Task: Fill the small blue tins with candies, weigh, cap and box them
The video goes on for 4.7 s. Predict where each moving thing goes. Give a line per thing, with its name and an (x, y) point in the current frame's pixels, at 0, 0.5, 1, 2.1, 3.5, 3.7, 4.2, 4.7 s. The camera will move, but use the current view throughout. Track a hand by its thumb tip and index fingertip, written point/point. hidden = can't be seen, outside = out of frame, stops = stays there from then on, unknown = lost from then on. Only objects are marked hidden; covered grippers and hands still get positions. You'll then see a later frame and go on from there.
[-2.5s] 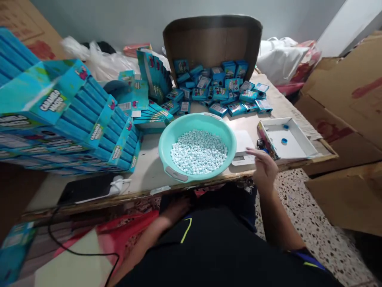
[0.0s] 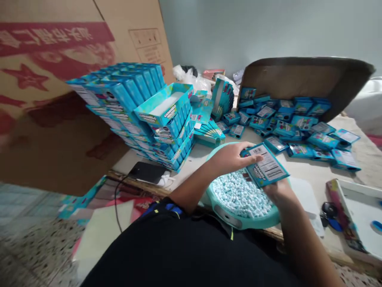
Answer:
small blue candy tin: (264, 165) (248, 178) (257, 171) (249, 171) (240, 172) (237, 161) (234, 155) (240, 153)
empty turquoise display box: (165, 104) (165, 104) (165, 104) (164, 95) (190, 107) stops
left hand: (267, 161)/(259, 149) (203, 204)/(200, 206) unknown
right hand: (264, 183)/(253, 162) (247, 181)/(249, 171) (253, 175)/(264, 164) (247, 172)/(252, 166) (238, 177)/(244, 166) (247, 167)/(253, 153) (229, 201)/(236, 181) (232, 203)/(227, 185)

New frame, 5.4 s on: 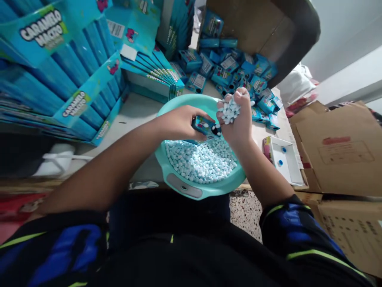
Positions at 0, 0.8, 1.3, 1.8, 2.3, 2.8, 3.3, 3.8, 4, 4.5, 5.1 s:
small blue candy tin: (205, 128) hidden hidden (203, 120) (203, 122) (206, 122) (205, 125) (203, 113) stops
handful of blue and white candies: (230, 111) (227, 112) (229, 111) (220, 113) (221, 111) (221, 106) (218, 104) hidden hidden hidden hidden
right hand: (219, 89)/(216, 86) (247, 81)/(231, 101) (256, 79)/(232, 102) (254, 84)/(230, 105) (261, 81)/(232, 104) (257, 78)/(233, 104) (261, 75)/(228, 106) (251, 75)/(233, 110) (261, 74)/(230, 106) (249, 83)/(214, 106) (230, 91)/(208, 108)

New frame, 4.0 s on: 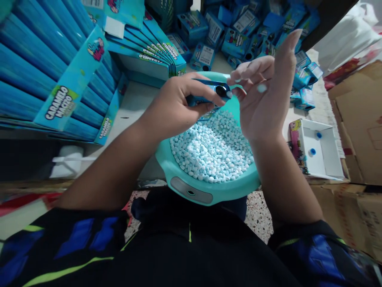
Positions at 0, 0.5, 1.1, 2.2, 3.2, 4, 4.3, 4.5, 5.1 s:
small blue candy tin: (208, 96) (206, 101) (206, 99) (205, 98) (190, 83) (196, 88) (197, 88) (198, 88) (201, 91)
handful of blue and white candies: hidden hidden hidden hidden hidden hidden (192, 159) (192, 158) (217, 113)
left hand: (218, 108)/(224, 103) (218, 112)/(220, 109) (218, 112)/(222, 110) (217, 105)/(213, 90) (208, 81)/(189, 58) (210, 87)/(199, 68) (211, 92)/(200, 70) (210, 93)/(201, 72) (207, 102)/(205, 80)
right hand: (317, 2)/(247, 83) (288, 29)/(223, 86) (249, 53)/(214, 90) (234, 61)/(207, 87) (201, 113)/(202, 109) (200, 175)/(177, 149) (197, 174)/(179, 153) (196, 172)/(178, 152) (194, 131)/(198, 121)

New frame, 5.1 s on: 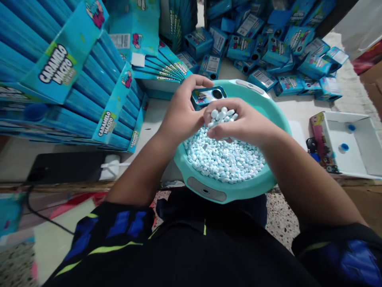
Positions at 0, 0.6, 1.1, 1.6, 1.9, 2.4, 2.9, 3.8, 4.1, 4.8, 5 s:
small blue candy tin: (208, 98) (222, 118) (221, 114) (216, 104) (212, 101) (209, 97) (206, 94) (207, 98) stops
handful of blue and white candies: (223, 116) (248, 95) (240, 102) (237, 89) (225, 88) (222, 82) (219, 87) (216, 92) (215, 91) (219, 87) (222, 85)
left hand: (215, 107)/(212, 88) (228, 128)/(228, 105) (232, 127)/(227, 104) (224, 112)/(218, 97) (218, 109)/(208, 92) (216, 103)/(214, 94) (220, 106)/(210, 77) (212, 104)/(213, 90) (212, 104)/(212, 94) stops
right hand: (203, 134)/(207, 125) (248, 72)/(256, 74) (238, 62)/(227, 72) (245, 56)/(235, 68) (239, 69)/(231, 69) (226, 92)/(219, 74) (220, 92)/(215, 81) (222, 93)/(215, 80) (220, 93)/(212, 82) (221, 93)/(212, 82) (220, 90)/(216, 80)

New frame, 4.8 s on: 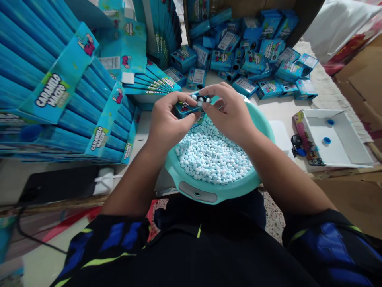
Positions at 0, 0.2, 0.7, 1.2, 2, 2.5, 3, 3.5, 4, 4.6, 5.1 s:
left hand: (197, 115)/(196, 107) (198, 114)/(196, 107) (200, 113)/(192, 100) (200, 116)/(186, 113) (205, 112)/(183, 111) (203, 112)/(183, 110) (196, 110)/(181, 107) (199, 113)/(184, 110) (203, 115)/(186, 111) (201, 115)/(187, 111) (202, 112)/(185, 109)
right hand: (204, 105)/(196, 96) (202, 103)/(199, 94) (202, 106)/(193, 100) (206, 116)/(186, 97) (203, 119)/(186, 103) (199, 115)/(191, 98) (204, 133)/(206, 117) (202, 171)/(200, 148) (207, 179)/(202, 155) (208, 183)/(202, 165) (206, 161)/(204, 152)

